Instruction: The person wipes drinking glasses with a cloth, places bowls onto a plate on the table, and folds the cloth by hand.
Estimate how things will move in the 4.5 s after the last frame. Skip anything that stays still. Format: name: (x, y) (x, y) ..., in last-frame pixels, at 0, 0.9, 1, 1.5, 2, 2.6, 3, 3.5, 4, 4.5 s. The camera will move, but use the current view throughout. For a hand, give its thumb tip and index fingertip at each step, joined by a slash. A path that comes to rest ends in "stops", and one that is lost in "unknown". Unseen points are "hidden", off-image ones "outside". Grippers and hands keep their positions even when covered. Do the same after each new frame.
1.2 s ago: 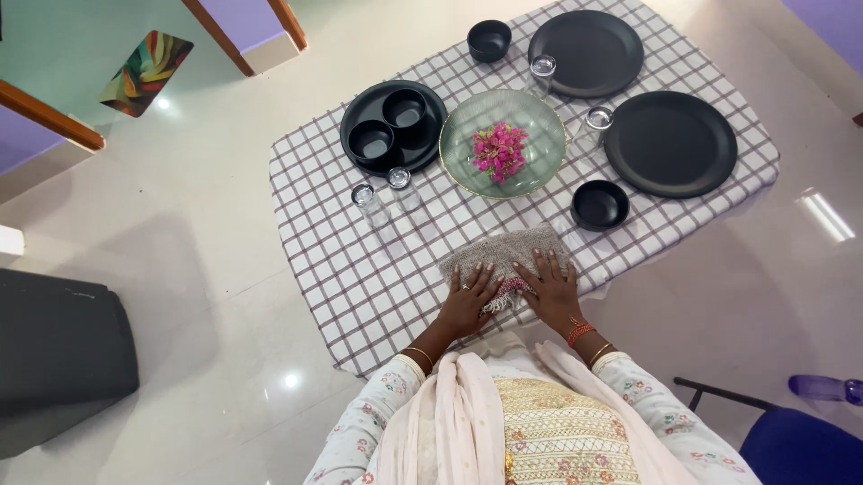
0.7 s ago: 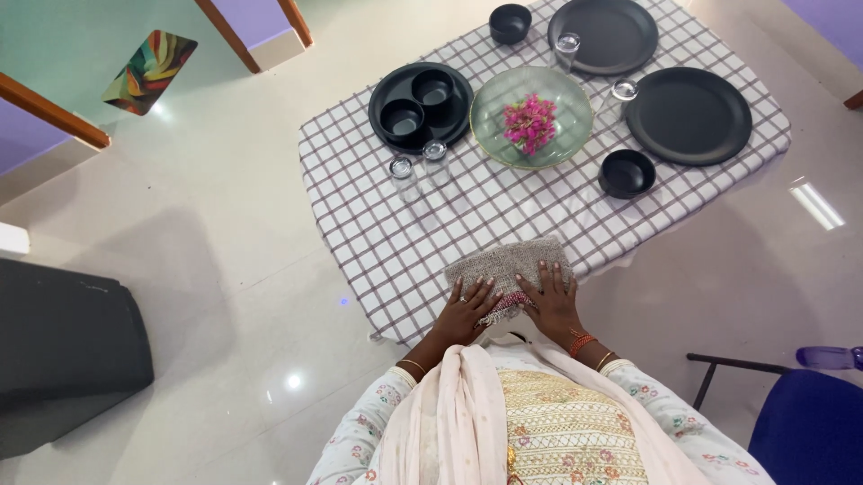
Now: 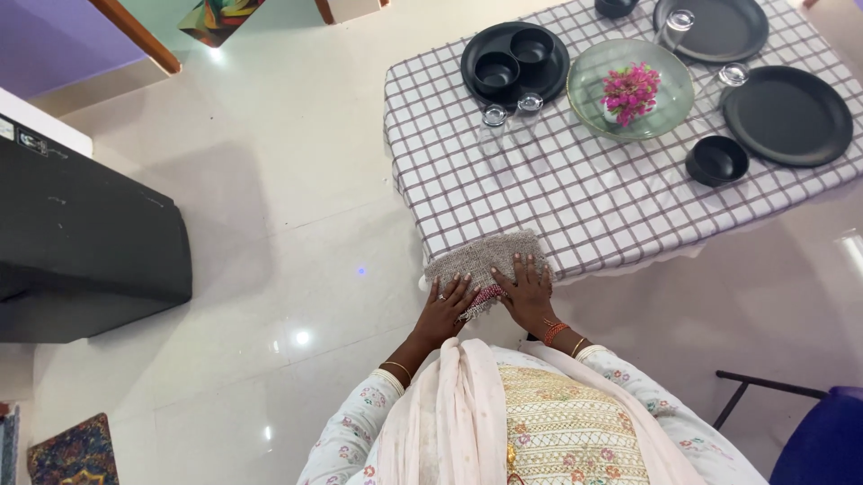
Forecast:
gray woven cloth with red stripe and fringe: (487, 265) (512, 295) (522, 297) (534, 292) (524, 269) (509, 254) (538, 255) (532, 260) (525, 283) (497, 292)
left hand: (467, 318)/(478, 287) (489, 282)/(489, 284) (491, 282)/(494, 285) (506, 274)/(508, 274) (512, 289)/(517, 287) (510, 263)/(515, 255) (529, 266)/(523, 254) (519, 258)/(477, 244) (509, 296)/(497, 264) (478, 299)/(474, 266)
right hand: (499, 296)/(493, 270) (531, 310)/(522, 291) (542, 313)/(532, 291) (555, 310)/(542, 284) (541, 267)/(538, 249) (542, 253)/(542, 241) (565, 246)/(556, 239) (559, 271)/(558, 234) (543, 285)/(542, 263) (516, 307)/(516, 281)

